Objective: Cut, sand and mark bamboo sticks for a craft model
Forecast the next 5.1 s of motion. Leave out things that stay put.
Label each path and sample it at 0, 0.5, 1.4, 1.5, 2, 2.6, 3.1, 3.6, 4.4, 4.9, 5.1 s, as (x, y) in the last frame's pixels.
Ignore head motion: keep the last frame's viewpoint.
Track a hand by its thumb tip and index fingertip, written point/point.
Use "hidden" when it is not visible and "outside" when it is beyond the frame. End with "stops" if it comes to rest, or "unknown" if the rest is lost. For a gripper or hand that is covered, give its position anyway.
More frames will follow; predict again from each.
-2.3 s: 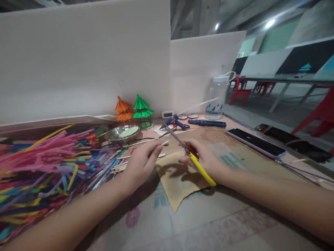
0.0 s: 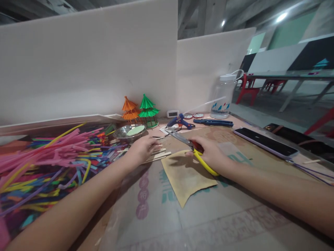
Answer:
scissors with red and yellow handles: (194, 149) (192, 149) (199, 150) (200, 150) (200, 151) (199, 151) (199, 151) (198, 151) (199, 152) (199, 148) (195, 137)
single bamboo stick: (156, 140) (152, 144) (169, 135) (170, 136) (171, 138) (170, 136) (170, 138) (170, 137) (170, 138) (169, 136) (168, 136)
left hand: (159, 145)/(159, 146) (150, 143)/(152, 144) (164, 143)/(171, 138) (165, 143)/(171, 138) (166, 146)/(174, 136) (164, 144)/(171, 139) (163, 146)/(171, 141) (163, 144)/(168, 148) (165, 146)/(173, 143) (166, 144)/(171, 142) (167, 143)/(171, 144)
right hand: (183, 153)/(186, 144) (183, 154)/(185, 145) (187, 155)/(186, 147) (186, 156)/(186, 147) (186, 155)/(187, 148) (188, 157)/(185, 146) (188, 156)/(186, 147) (187, 157)/(185, 147) (187, 157)/(186, 149) (187, 153)/(186, 146) (190, 144)/(189, 136)

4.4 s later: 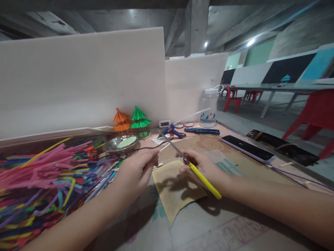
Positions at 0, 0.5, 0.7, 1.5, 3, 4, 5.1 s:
scissors with red and yellow handles: (188, 162) (187, 158) (185, 147) (182, 149) stops
single bamboo stick: (160, 150) (159, 148) (157, 148) (168, 163) (168, 163) (166, 162) (171, 167)
left hand: (154, 158)/(163, 154) (155, 156)/(161, 154) (157, 156)/(161, 155) (164, 168)/(166, 168) (163, 168)/(168, 166) (161, 167)/(165, 169) (161, 171)/(169, 169)
right hand: (176, 168)/(176, 160) (176, 164)/(176, 157) (179, 154)/(179, 146) (176, 156)/(174, 168) (172, 163)/(176, 164) (175, 170)/(181, 177) (176, 167)/(176, 171)

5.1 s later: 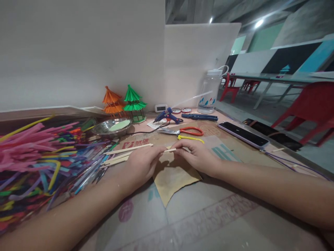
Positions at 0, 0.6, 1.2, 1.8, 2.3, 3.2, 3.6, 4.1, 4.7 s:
yellow sandpaper sheet: (174, 175) (170, 172) (154, 194) (133, 191) (147, 177) (147, 177) (147, 177) (147, 177) (171, 177)
single bamboo stick: (168, 151) (160, 120) (167, 128) (179, 118) (177, 125) (169, 151) (229, 216) (200, 125) (180, 132)
bunch of bamboo sticks: (119, 158) (119, 158) (119, 158) (119, 158) (119, 158) (119, 158) (119, 158) (136, 155) (134, 154)
left hand: (157, 155)/(165, 153) (156, 148)/(160, 142) (155, 176)/(153, 175) (147, 165)/(148, 141) (145, 165)/(145, 141) (149, 155)/(145, 140) (148, 153)/(146, 140) (153, 151)/(153, 146) (169, 201)/(172, 172)
right hand: (174, 150)/(173, 155) (178, 139)/(171, 138) (179, 138)/(184, 144) (187, 126)/(183, 131) unknown

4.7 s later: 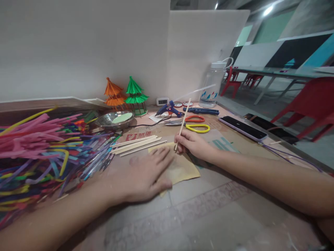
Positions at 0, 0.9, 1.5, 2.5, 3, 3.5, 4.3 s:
yellow sandpaper sheet: (173, 166) (198, 151) (199, 150) (183, 131) (161, 133) (159, 135) (171, 159)
single bamboo stick: (183, 125) (193, 114) (201, 111) (194, 126) (190, 134) (190, 134) (181, 133)
left hand: (172, 186)/(174, 161) (174, 156)/(171, 139) (201, 178)/(198, 180) (173, 137)/(168, 139) (153, 137)/(149, 139) (150, 134)/(151, 139) (159, 143)/(157, 137)
right hand: (173, 138)/(176, 143) (189, 125)/(192, 132) (193, 122)/(198, 129) unknown

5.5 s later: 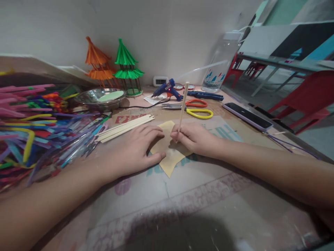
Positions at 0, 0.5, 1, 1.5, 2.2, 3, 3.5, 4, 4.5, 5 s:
single bamboo stick: (183, 112) (178, 107) (181, 106) (187, 106) (177, 117) (176, 108) (177, 107) (178, 111) (186, 105) (186, 106)
right hand: (170, 134)/(171, 142) (168, 131)/(169, 138) (168, 127)/(171, 135) (178, 108)/(180, 118) (168, 135)/(170, 138) (169, 132)/(170, 137) (169, 132)/(170, 136) (168, 133)/(169, 139) (175, 110)/(175, 123) (174, 113)/(176, 118)

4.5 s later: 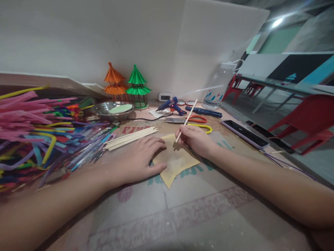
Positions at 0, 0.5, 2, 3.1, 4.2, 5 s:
yellow sandpaper sheet: (172, 159) (173, 159) (167, 167) stops
single bamboo stick: (186, 121) (187, 122) (188, 123) (182, 126) (181, 129) (179, 131)
left hand: (167, 165)/(167, 149) (167, 165)/(167, 149) (159, 162)/(168, 154) (161, 164)/(171, 154) stops
right hand: (177, 126)/(177, 137) (175, 128)/(177, 132) (177, 138)/(178, 144) (175, 144)/(176, 150) stops

